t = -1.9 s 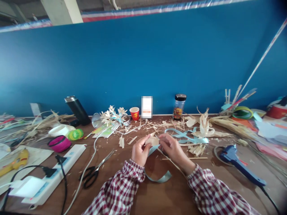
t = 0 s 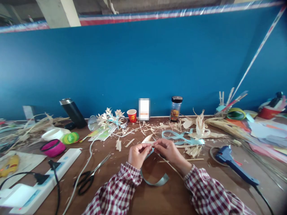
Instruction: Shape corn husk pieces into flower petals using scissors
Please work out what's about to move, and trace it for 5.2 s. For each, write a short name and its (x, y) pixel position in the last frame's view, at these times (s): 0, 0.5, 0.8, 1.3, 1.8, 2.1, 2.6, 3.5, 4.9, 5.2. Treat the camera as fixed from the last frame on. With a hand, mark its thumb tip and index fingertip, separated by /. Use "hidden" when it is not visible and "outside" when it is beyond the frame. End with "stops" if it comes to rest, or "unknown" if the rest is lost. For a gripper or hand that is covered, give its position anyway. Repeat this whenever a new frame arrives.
small pale corn husk piece: (151, 144) (149, 143) (150, 143) (151, 143) (151, 144) (151, 144) (151, 144) (150, 146) (148, 142) (144, 140)
black-handled scissors: (162, 154) (162, 154) (162, 154) (162, 154) (162, 154) (162, 154) (162, 154) (162, 154) (162, 154) (157, 146)
left hand: (151, 146)/(152, 146) (151, 146)/(151, 146) (151, 144)/(150, 145) (150, 145)/(148, 146) (150, 144)/(148, 146) (151, 145)/(145, 144) (150, 144)/(147, 139) (153, 147)/(148, 142) (151, 147)/(149, 141) (148, 143)/(145, 144)
right hand: (154, 145)/(154, 146) (154, 145)/(156, 147) (155, 143)/(156, 146) (155, 143)/(157, 145) (155, 143)/(158, 145) (155, 143)/(159, 144) (158, 142)/(164, 141) (155, 144)/(156, 140) (161, 142)/(163, 144) (160, 151)/(162, 149)

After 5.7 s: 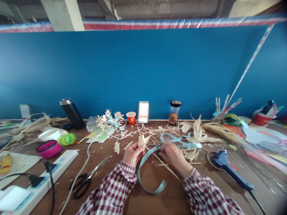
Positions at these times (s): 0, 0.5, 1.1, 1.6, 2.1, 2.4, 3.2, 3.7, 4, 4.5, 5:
small pale corn husk piece: (141, 142) (138, 141) (136, 141) stops
black-handled scissors: (158, 148) (160, 143) (157, 142) (151, 149) (151, 155) (152, 158) stops
left hand: (145, 145)/(143, 144) (141, 144)/(139, 143) (139, 143)/(138, 142) (136, 143)/(134, 143) (134, 141)/(134, 142) stops
right hand: (162, 153)/(163, 153) (166, 146)/(166, 147) (159, 142)/(159, 140) (153, 152)/(150, 149) (157, 154)/(149, 161) (158, 157)/(148, 165) stops

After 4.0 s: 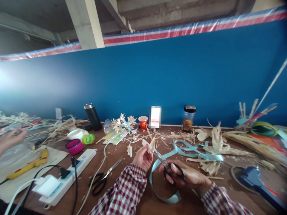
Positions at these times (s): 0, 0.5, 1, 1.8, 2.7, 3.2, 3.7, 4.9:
small pale corn husk piece: (148, 145) (148, 146) (147, 146) (148, 147) (149, 147) (150, 148) (155, 150) (175, 142)
black-handled scissors: (165, 165) (166, 165) (167, 166) (170, 165) (169, 163) (169, 155) (164, 159) (175, 152)
left hand: (147, 146)/(148, 147) (147, 145)/(147, 146) (146, 145)/(147, 146) (147, 145)/(147, 147) (147, 146)/(146, 148) (153, 146)/(151, 152) (159, 153)/(159, 152) (143, 140)/(141, 139)
right hand: (172, 165)/(163, 173) (175, 164)/(164, 172) (173, 166)/(163, 173) (175, 162)/(164, 170) (172, 160)/(166, 168) (173, 160)/(174, 150) (174, 157)/(172, 153) (176, 146)/(177, 151)

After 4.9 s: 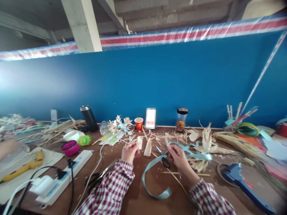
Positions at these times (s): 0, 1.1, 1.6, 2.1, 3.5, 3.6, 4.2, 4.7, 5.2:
small pale corn husk piece: (168, 143) (160, 154) (159, 155) (159, 154) (159, 154) (158, 154) (154, 153) (158, 155) (156, 155)
left hand: (138, 141)/(137, 140) (136, 136)/(136, 132) unknown
right hand: (168, 146)/(169, 151) (161, 154)/(161, 158) (162, 155)/(161, 157) (161, 155)/(161, 158) (161, 156)/(160, 159) (161, 156)/(160, 159) (160, 157)/(158, 159) (161, 155)/(160, 155) (158, 155)/(157, 153)

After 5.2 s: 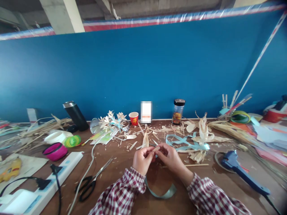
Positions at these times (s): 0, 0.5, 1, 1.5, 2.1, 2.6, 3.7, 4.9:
small pale corn husk piece: (154, 150) (154, 151) (155, 151) (155, 150) (159, 151) (159, 151) (155, 154) (155, 157)
left hand: (156, 151)/(156, 149) (157, 152)/(156, 147) (156, 152)/(156, 154) (156, 151)/(156, 154) (140, 145)/(142, 144) (136, 147)/(139, 142) (157, 153)/(155, 154) (155, 154)/(155, 156)
right hand: (157, 151)/(156, 148) (157, 149)/(157, 153) (157, 149)/(159, 154) (157, 149)/(158, 152) (160, 145)/(162, 150) (160, 145)/(161, 150) (157, 149)/(158, 154) (156, 151)/(156, 157)

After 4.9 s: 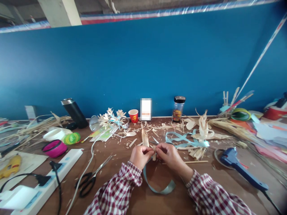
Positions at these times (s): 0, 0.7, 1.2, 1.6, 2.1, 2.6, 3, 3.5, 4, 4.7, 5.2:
small pale corn husk piece: (154, 153) (154, 155) (154, 156) (156, 155) (156, 151) (157, 151) (159, 149) (164, 145) (163, 147) (157, 149) (156, 148)
left hand: (154, 151)/(155, 153) (154, 151)/(154, 152) (155, 151)/(154, 155) (156, 151)/(155, 153) (159, 156)/(156, 159) (159, 154)/(158, 158) (159, 153)/(159, 159) (132, 141)/(133, 142) (133, 142)/(135, 143) (157, 149)/(157, 150) (158, 148)/(157, 147)
right hand: (156, 148)/(156, 154) (155, 149)/(155, 154) (154, 150)/(153, 153) (155, 147)/(157, 152) (157, 145)/(158, 149) (159, 144)/(159, 148) (159, 143)/(160, 147) (166, 137)/(167, 141) (164, 139)/(164, 143) (158, 144)/(159, 148) (157, 145)/(157, 149)

